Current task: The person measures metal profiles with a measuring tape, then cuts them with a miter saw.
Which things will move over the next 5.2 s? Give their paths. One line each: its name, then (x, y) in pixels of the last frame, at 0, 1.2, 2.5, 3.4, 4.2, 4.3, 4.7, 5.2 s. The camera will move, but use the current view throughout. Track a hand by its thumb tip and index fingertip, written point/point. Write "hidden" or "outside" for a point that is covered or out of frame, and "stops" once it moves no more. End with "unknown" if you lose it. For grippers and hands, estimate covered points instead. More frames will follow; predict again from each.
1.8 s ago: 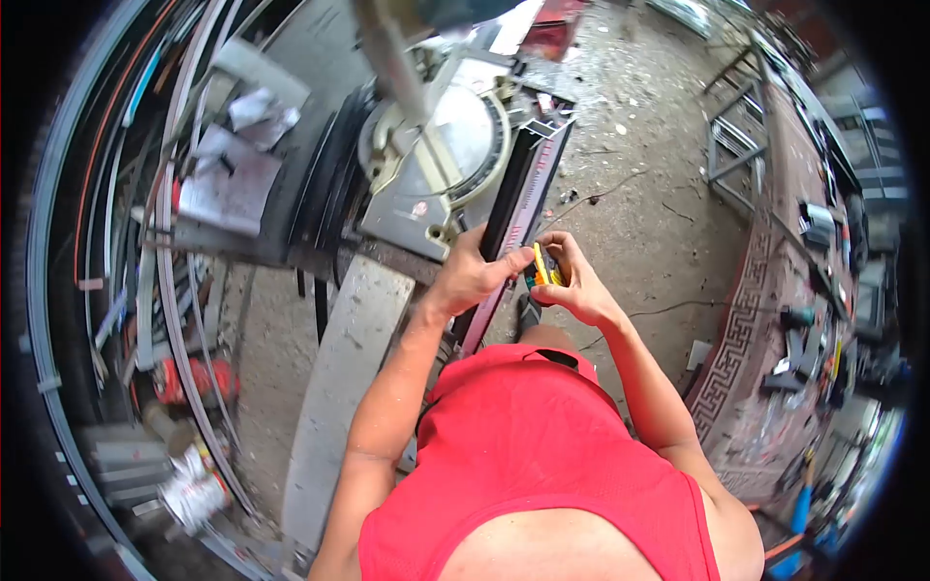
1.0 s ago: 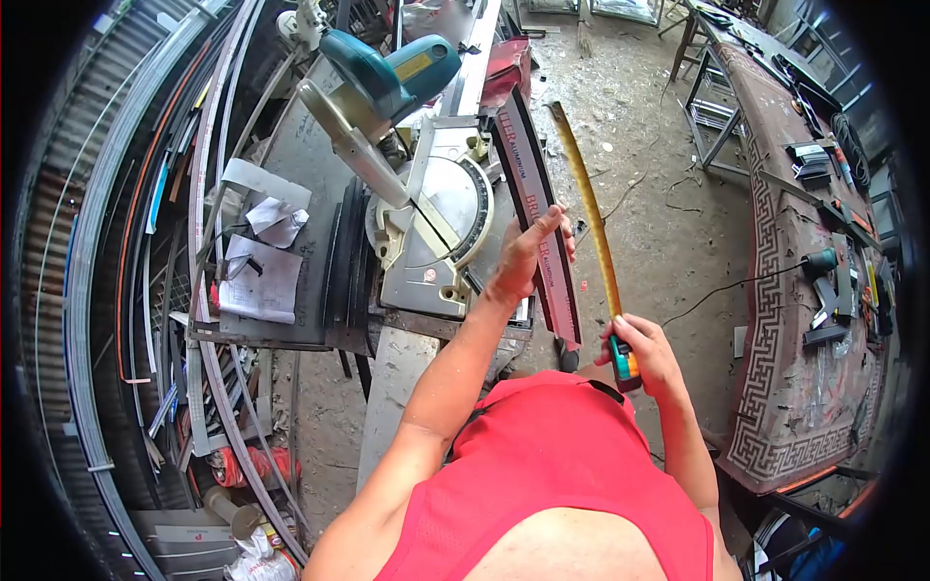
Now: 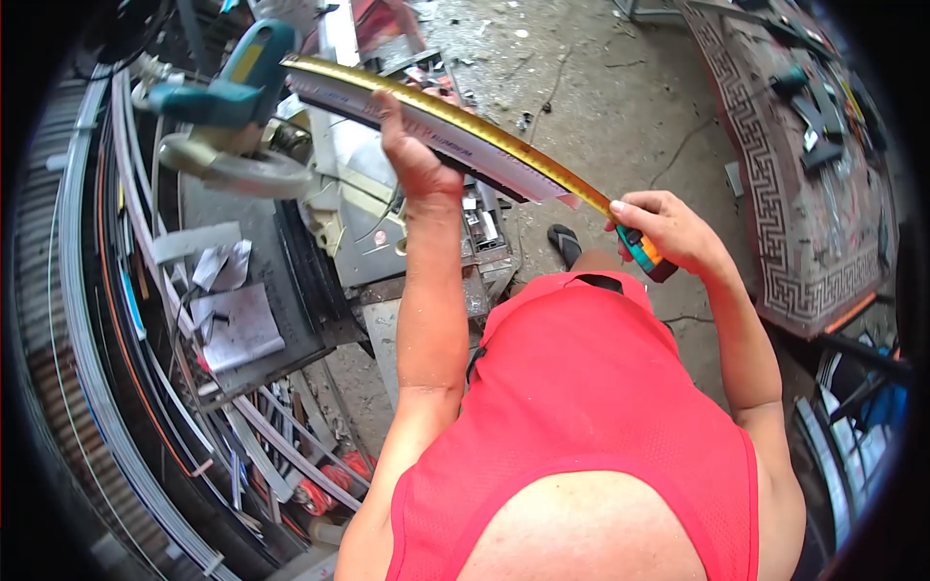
yellow and teal tape measure: (644, 251) (635, 249) (573, 230) (760, 25) (535, 123) (483, 157) (318, 290) (409, 319)
black aluminum profile with pink film: (429, 138) (414, 135) (542, 175) outside hidden hidden hidden hidden
white-labelled aluminum profile: hidden hidden (534, 151) (581, 190) (387, 424) (393, 431) (349, 432) (269, 405)
black aluminum profile with pink film: hidden hidden hidden hidden hidden (307, 284) (294, 287) (334, 348)
left hand: (372, 96)/(419, 90) (363, 96)/(412, 89) (554, 149)/(549, 162) (593, 170)/(572, 180) (386, 424)/(384, 424) (399, 434)/(395, 434) (355, 441)/(349, 435) (294, 419)/(269, 417)
right hand: (612, 205)/(615, 234) (602, 205)/(604, 234) (558, 224)/(565, 215) (757, 8)/(760, 16) (297, 302)/(306, 287) (293, 289)/(305, 272) (296, 294)/(306, 288) (400, 328)/(387, 320)

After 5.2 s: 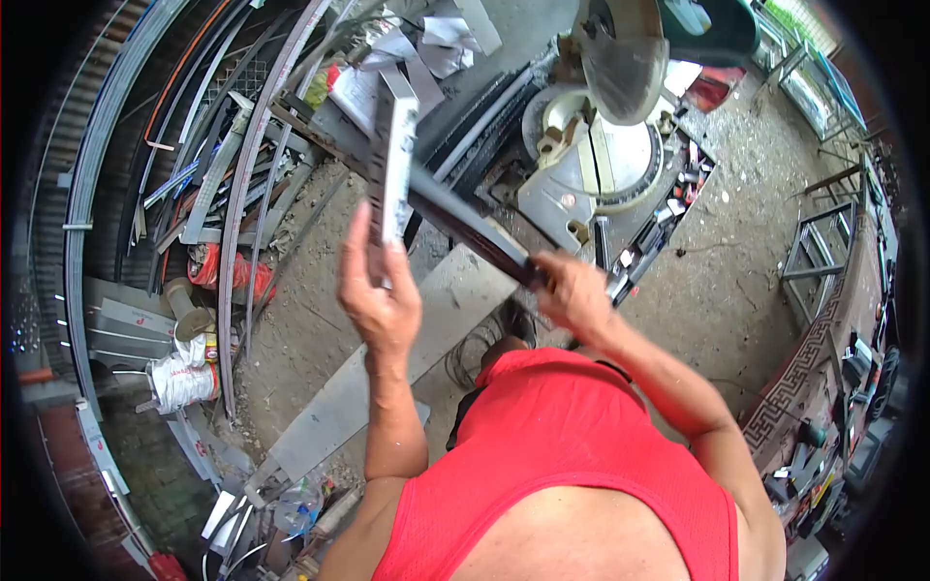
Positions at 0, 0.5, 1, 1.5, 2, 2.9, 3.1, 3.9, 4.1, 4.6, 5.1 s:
yellow and teal tape measure: (541, 280) (586, 248) (624, 221) (619, 233) stops
miter saw head with teal handle: (654, 41) (654, 41) (654, 41) (654, 41) (662, 51) (648, 103) (645, 107) (643, 108) (638, 115) (636, 123) (641, 97)
white-labelled aluminum profile: (389, 196) (491, 269) (512, 233) (522, 208) (524, 205) (519, 208) stops
black aluminum profile with pink film: (465, 222) (540, 283) (529, 235) (536, 210) stops
left hand: (396, 239)/(370, 204) (513, 263)/(517, 237) (533, 246)/(532, 214) (542, 217)/(538, 189) (545, 210)/(540, 182) stops
right hand: (540, 282)/(534, 263) (573, 255)/(554, 246) (615, 212)/(628, 209) (642, 204)/(658, 199) outside (722, 64)/(692, 94) (723, 80)/(688, 104) (721, 86)/(687, 110) (720, 107)/(683, 124) (717, 137)/(679, 143) (723, 67)/(690, 101)

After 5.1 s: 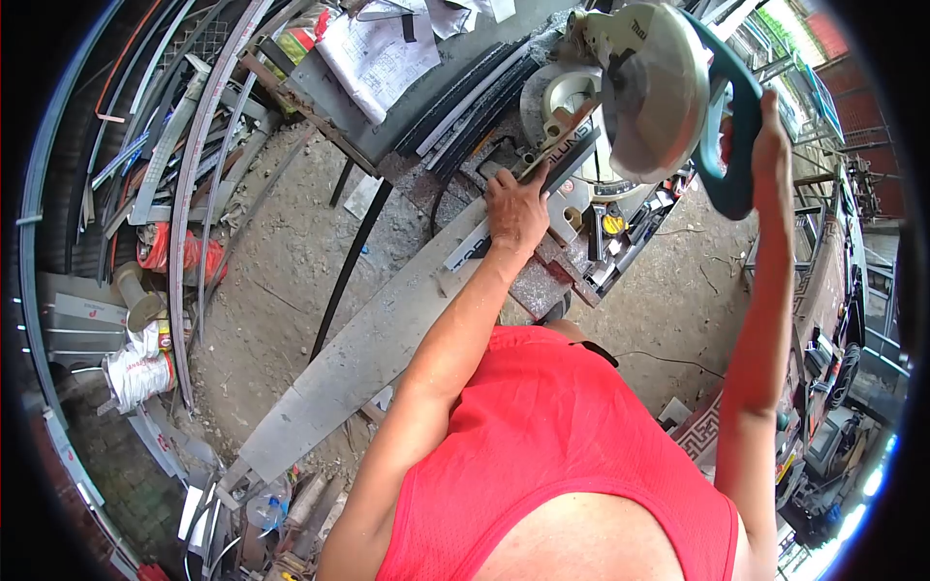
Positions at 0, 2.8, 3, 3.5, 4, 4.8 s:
miter saw head with teal handle: (676, 99) (674, 48) (683, 77) (682, 104) (677, 107) (669, 113)
right hand: (767, 95)/(726, 115) outside (758, 18)/(740, 38) (772, 91)/(728, 98) (763, 106)/(722, 116) (754, 127)/(712, 130)

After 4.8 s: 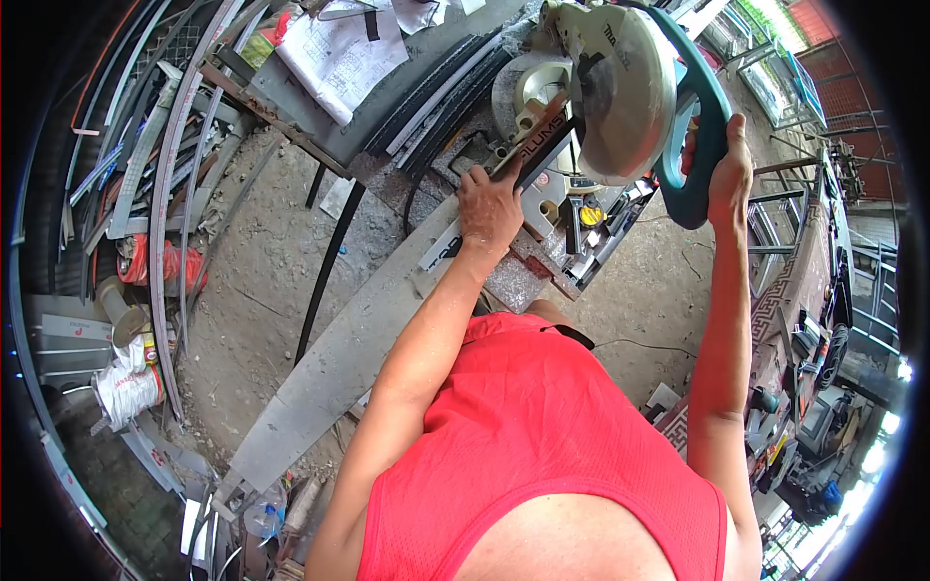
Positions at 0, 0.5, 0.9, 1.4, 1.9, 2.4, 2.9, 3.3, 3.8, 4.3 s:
yellow and teal tape measure: (591, 215) (591, 215) (591, 215) (591, 215) (663, 284) (714, 338) (728, 371) (727, 363) (723, 361) (722, 385)
miter saw head with teal handle: (647, 102) (640, 108) (644, 100) (663, 12) stops
white-labelled aluminum profile: (491, 190) (491, 190) (491, 190) (482, 290) (644, 276) (717, 302) hidden hidden hidden (727, 272)
black aluminum profile with pink film: (506, 193) (505, 193) (505, 193) (469, 289) (635, 271) (720, 310) (733, 259) (729, 267) (731, 270) (719, 256)
right hand: (738, 116)/(693, 118) (726, 139)/(682, 139) (731, 131)/(691, 128) (627, 221)/(634, 193) (656, 307)/(658, 264) (704, 342)/(718, 320) (731, 342)/(718, 351) (730, 329)/(717, 340) (726, 327)/(712, 339) (725, 356)/(711, 366)

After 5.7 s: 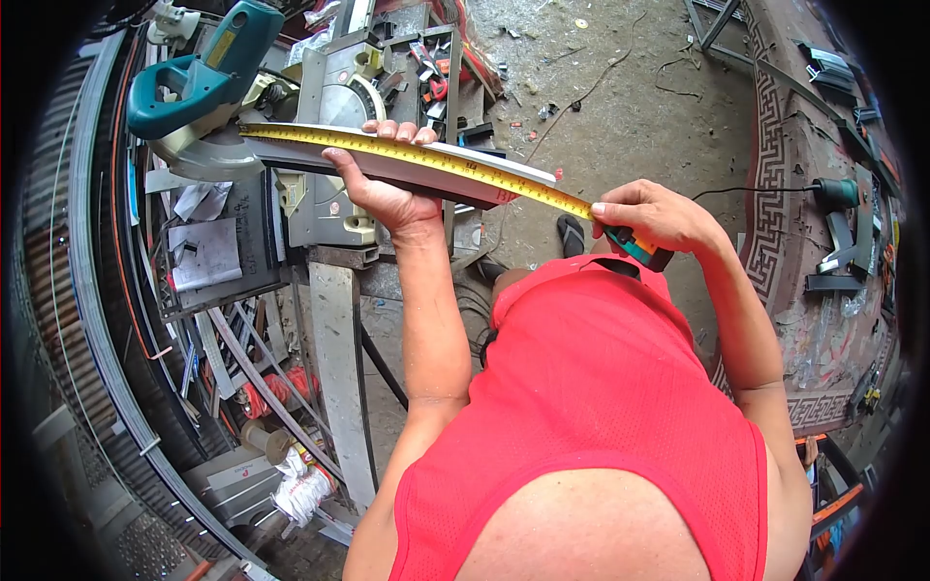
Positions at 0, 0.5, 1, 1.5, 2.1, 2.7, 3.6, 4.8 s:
yellow and teal tape measure: (638, 247) (627, 212) (629, 202) (805, 117) (578, 114) (407, 144) stops
white-labelled aluminum profile: (421, 141) (400, 111) (628, 124) (662, 53) (530, 242) (270, 261) (267, 329) (315, 250)
black aluminum profile with pink film: (385, 167) (394, 128) (639, 136) (820, 89) hidden hidden hidden hidden
black aluminum profile: hidden hidden hidden hidden hidden (263, 239) (296, 264) (350, 230)
left hand: (318, 157)/(372, 130) (355, 125)/(405, 116) (631, 116)/(635, 133) (677, 45)/(659, 46) (547, 225)/(532, 211) (275, 255)/(265, 260) (267, 323)/(269, 324) (327, 234)/(306, 223)
right hand: (595, 211)/(604, 237) (596, 185)/(595, 172) (613, 186)/(632, 181) (811, 95)/(806, 97) (560, 110)/(563, 105) (395, 189)/(380, 155) (298, 312)/(301, 285) (339, 188)/(351, 178)

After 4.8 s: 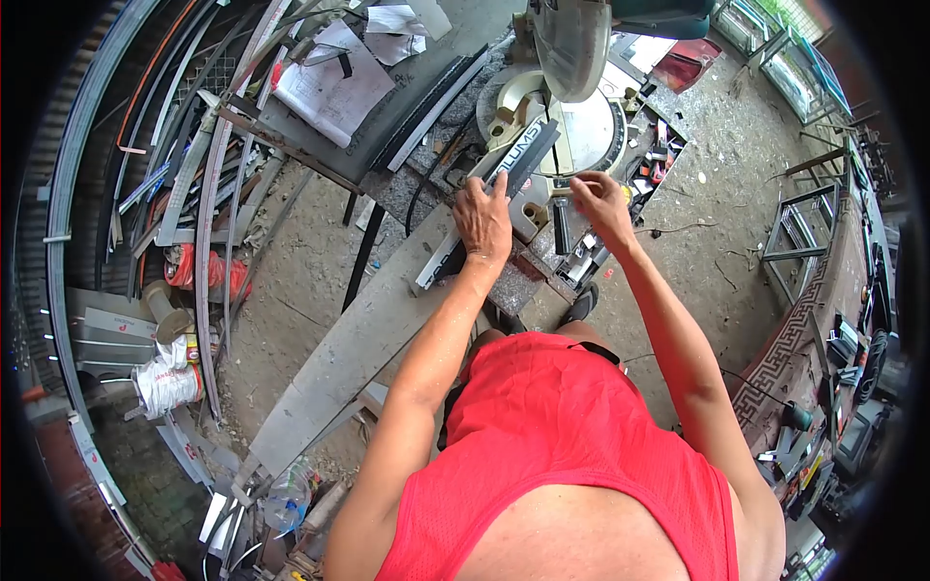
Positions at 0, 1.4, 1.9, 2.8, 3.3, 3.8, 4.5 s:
miter saw head with teal handle: (596, 36) (628, 33) (625, 86) (621, 87) (620, 104) (614, 109) (581, 98)
right hand: (572, 181)/(574, 179) outside (685, 40)/(649, 71) (680, 57)/(641, 87) (676, 101)/(635, 117) (667, 136)/(627, 141) (613, 157)/(617, 153)

